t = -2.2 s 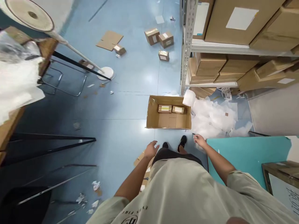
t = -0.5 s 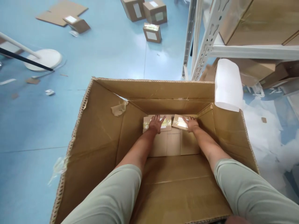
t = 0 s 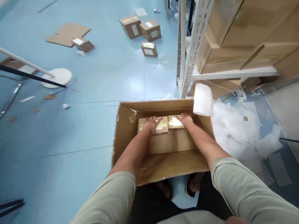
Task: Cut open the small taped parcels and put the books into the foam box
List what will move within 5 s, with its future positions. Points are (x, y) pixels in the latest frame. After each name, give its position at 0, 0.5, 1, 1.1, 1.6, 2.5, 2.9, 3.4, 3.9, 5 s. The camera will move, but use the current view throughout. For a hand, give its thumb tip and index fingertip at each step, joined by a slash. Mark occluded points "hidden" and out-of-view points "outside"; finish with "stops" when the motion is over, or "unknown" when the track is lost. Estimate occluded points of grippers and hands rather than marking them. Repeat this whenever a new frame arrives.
larger parcel with yellowish tape: (153, 125) (101, 160) (80, 191) (100, 190) outside outside outside outside outside outside
smaller parcel with white label: (178, 121) (178, 134) (238, 215) outside hidden hidden hidden outside outside outside
left hand: (154, 135)/(161, 119) (118, 172)/(131, 129) (101, 195)/(124, 145) (115, 195)/(143, 145) outside/(265, 187) outside outside outside outside outside
right hand: (179, 127)/(174, 114) (200, 143)/(174, 117) unknown

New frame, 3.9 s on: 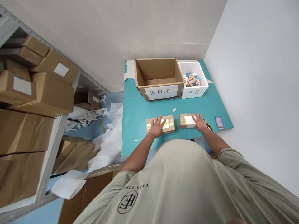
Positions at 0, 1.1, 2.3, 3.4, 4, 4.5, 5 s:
yellow and black utility knife: (208, 125) (202, 121) (194, 116) (190, 120) (193, 118) (203, 116) (202, 118)
left hand: (162, 133)/(165, 120) (180, 132)/(176, 124) (182, 134)/(181, 127) (182, 130)/(182, 113) (181, 129)/(181, 113) (181, 129)/(182, 114) (187, 128)/(188, 114)
right hand: (194, 127)/(192, 116) (204, 128)/(204, 122) (194, 119)/(191, 117) (189, 122)/(188, 120) (195, 120)/(193, 120) (205, 118)/(203, 118) (206, 119)/(203, 119)

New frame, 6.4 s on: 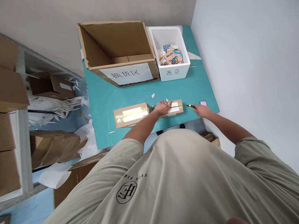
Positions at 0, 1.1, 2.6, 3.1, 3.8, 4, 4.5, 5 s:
yellow and black utility knife: (192, 107) hidden (188, 113) (188, 108) (188, 104) (190, 108) (190, 111) (189, 108)
left hand: (168, 108)/(170, 101) (167, 109)/(169, 102) (167, 109)/(169, 102) (166, 109)/(169, 102) (164, 108)/(168, 103) (166, 110)/(170, 109) (173, 114)/(173, 109) (173, 116)/(173, 110)

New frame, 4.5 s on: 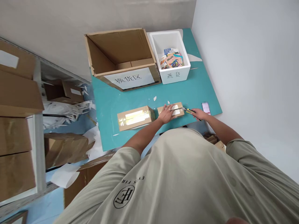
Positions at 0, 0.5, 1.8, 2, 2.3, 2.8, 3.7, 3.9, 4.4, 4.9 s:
yellow and black utility knife: (192, 113) (191, 110) (194, 118) (196, 116) (198, 114) (199, 116) (186, 115) (186, 114) (186, 117) (184, 115)
left hand: (175, 116)/(175, 110) (175, 118)/(175, 111) (174, 116)/(175, 111) (174, 116)/(175, 111) (178, 112)/(171, 105) (173, 111)/(166, 99) (168, 111)/(170, 107) (169, 112)/(172, 106) stops
right hand: (189, 113)/(190, 114) (188, 112)/(189, 112) (189, 119)/(192, 120) (192, 118)/(195, 118) (195, 111)/(196, 114) (196, 113)/(197, 116) (189, 117)/(185, 113) (189, 117)/(185, 113) (191, 120)/(187, 115) (189, 119)/(185, 114)

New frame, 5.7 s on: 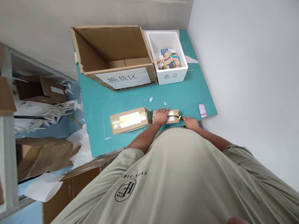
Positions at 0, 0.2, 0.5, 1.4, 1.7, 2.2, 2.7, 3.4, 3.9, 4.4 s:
yellow and black utility knife: (182, 118) (183, 118) (181, 118) (183, 113) (185, 113) (186, 117) (187, 120) (195, 123) (197, 119) (192, 116)
left hand: (168, 115)/(169, 108) (170, 116)/(171, 110) (170, 114)/(172, 110) (168, 114)/(171, 113) (168, 114)/(172, 114) (172, 123)/(170, 117) (172, 122)/(170, 119) (163, 117)/(160, 121) (164, 120)/(160, 112) (168, 121)/(162, 113)
right hand: (187, 122)/(184, 117) (187, 122)/(184, 118) (185, 122)/(182, 115) (188, 114)/(182, 110) (189, 117)/(185, 112) (184, 119)/(183, 116) (183, 121)/(182, 119) (192, 122)/(192, 120) (193, 121)/(193, 118) (188, 117)/(186, 115)

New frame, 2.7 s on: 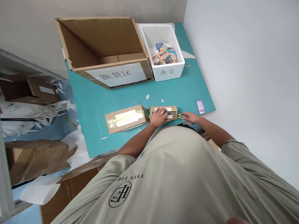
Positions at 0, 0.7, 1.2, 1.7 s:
yellow and black utility knife: (185, 117) (193, 120) (196, 116) (190, 113)
left hand: (170, 120)/(168, 116) (160, 115)/(157, 119) (162, 118)/(157, 110) (166, 119)/(159, 111)
right hand: (181, 119)/(180, 116) (190, 119)/(190, 117) (192, 117)/(191, 115) (186, 114)/(184, 112)

